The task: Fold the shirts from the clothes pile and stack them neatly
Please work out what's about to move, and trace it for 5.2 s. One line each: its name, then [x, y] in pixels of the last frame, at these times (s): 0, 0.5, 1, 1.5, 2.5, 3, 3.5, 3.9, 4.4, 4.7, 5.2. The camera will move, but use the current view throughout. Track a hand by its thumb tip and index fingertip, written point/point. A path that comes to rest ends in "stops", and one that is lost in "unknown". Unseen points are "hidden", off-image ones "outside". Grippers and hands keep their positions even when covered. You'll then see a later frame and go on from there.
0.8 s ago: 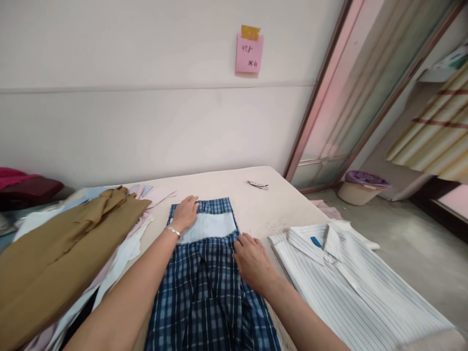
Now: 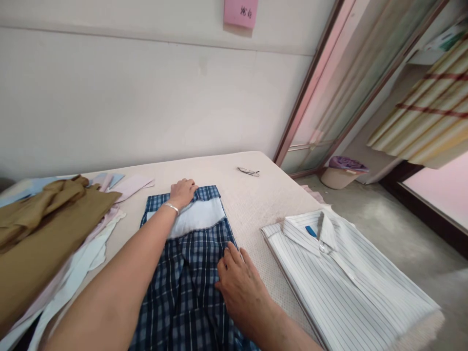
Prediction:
blue plaid shirt: [189, 268] [189, 268] [189, 268] [193, 282] outside [188, 282] [184, 289] [185, 286] [183, 282] stops
left hand: [195, 185]/[194, 187] [164, 208]/[161, 195] outside/[145, 347] outside outside [134, 259]/[133, 265] [131, 261]/[128, 259] [120, 257]/[125, 249] [171, 248]/[164, 229] [107, 266]/[112, 259] [134, 253]/[130, 263]
right hand: [218, 283]/[217, 263] [226, 278]/[224, 274] [273, 300]/[255, 288] outside outside [216, 233]/[219, 239] [203, 225]/[202, 219] [201, 218]/[205, 216] [184, 246]/[197, 220] [209, 251]/[216, 227] [221, 231]/[225, 234]

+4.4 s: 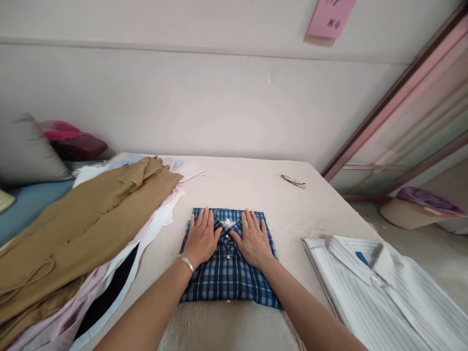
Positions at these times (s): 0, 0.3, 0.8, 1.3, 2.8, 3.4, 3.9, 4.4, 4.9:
blue plaid shirt: [228, 257] [228, 257] [228, 257] [228, 257] [228, 259] [235, 267] outside [434, 325] outside
left hand: [220, 228]/[214, 212] [179, 226]/[180, 222] [194, 223]/[191, 229] [188, 219]/[187, 218] [186, 235]/[180, 234] [210, 250]/[207, 238] [392, 288]/[361, 251] [356, 286]/[339, 260] [411, 297]/[375, 255]
right hand: [230, 230]/[241, 213] [257, 240]/[263, 222] [265, 227]/[267, 231] [272, 226]/[269, 225] [270, 245]/[277, 248] [276, 245]/[273, 247] outside [460, 298]/[450, 296] [429, 270]/[429, 256]

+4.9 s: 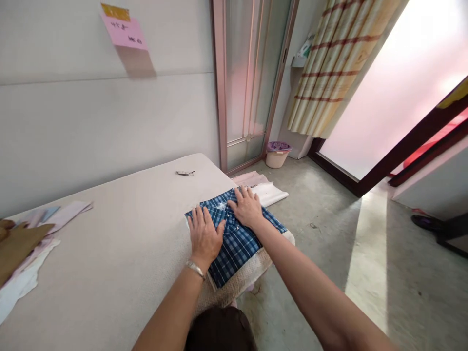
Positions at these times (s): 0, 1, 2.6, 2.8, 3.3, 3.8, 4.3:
mustard brown blouse: [18, 246] [18, 246] outside outside [86, 277] [100, 273] [97, 270]
left hand: [220, 222]/[205, 208] [242, 252]/[229, 226] unknown

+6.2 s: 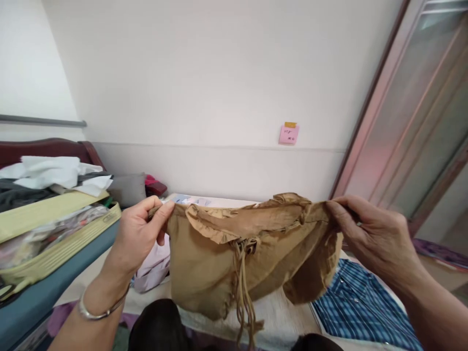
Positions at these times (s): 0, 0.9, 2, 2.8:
mustard brown blouse: [249, 252] [249, 282] [249, 261] [245, 223]
left hand: [172, 205]/[166, 221] [204, 231]/[201, 245] [203, 202]/[200, 203] [205, 244]/[206, 244]
right hand: [327, 206]/[327, 214] [295, 231]/[305, 243] [299, 215]/[309, 225] [301, 244]/[291, 240]

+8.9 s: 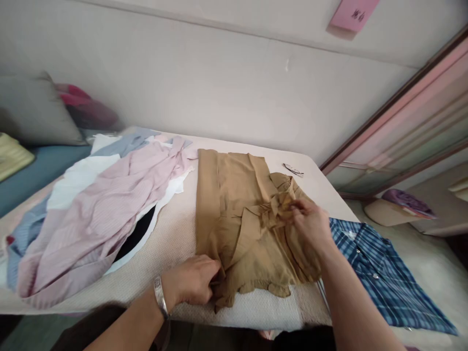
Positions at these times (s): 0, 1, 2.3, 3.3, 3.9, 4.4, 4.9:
mustard brown blouse: [249, 224] [251, 222] [245, 222] [244, 225] [237, 224] [240, 226] [238, 217]
left hand: [206, 291]/[214, 284] [199, 254]/[198, 255] [207, 258]/[210, 235] [212, 258]/[219, 253] [209, 257]/[214, 257] [206, 251]/[209, 253] [208, 253]/[212, 255]
right hand: [292, 209]/[288, 209] [314, 202]/[317, 203] [281, 237]/[283, 240] [265, 162]/[268, 163] [219, 160]/[218, 161] [228, 175]/[234, 177] [216, 169]/[220, 168]

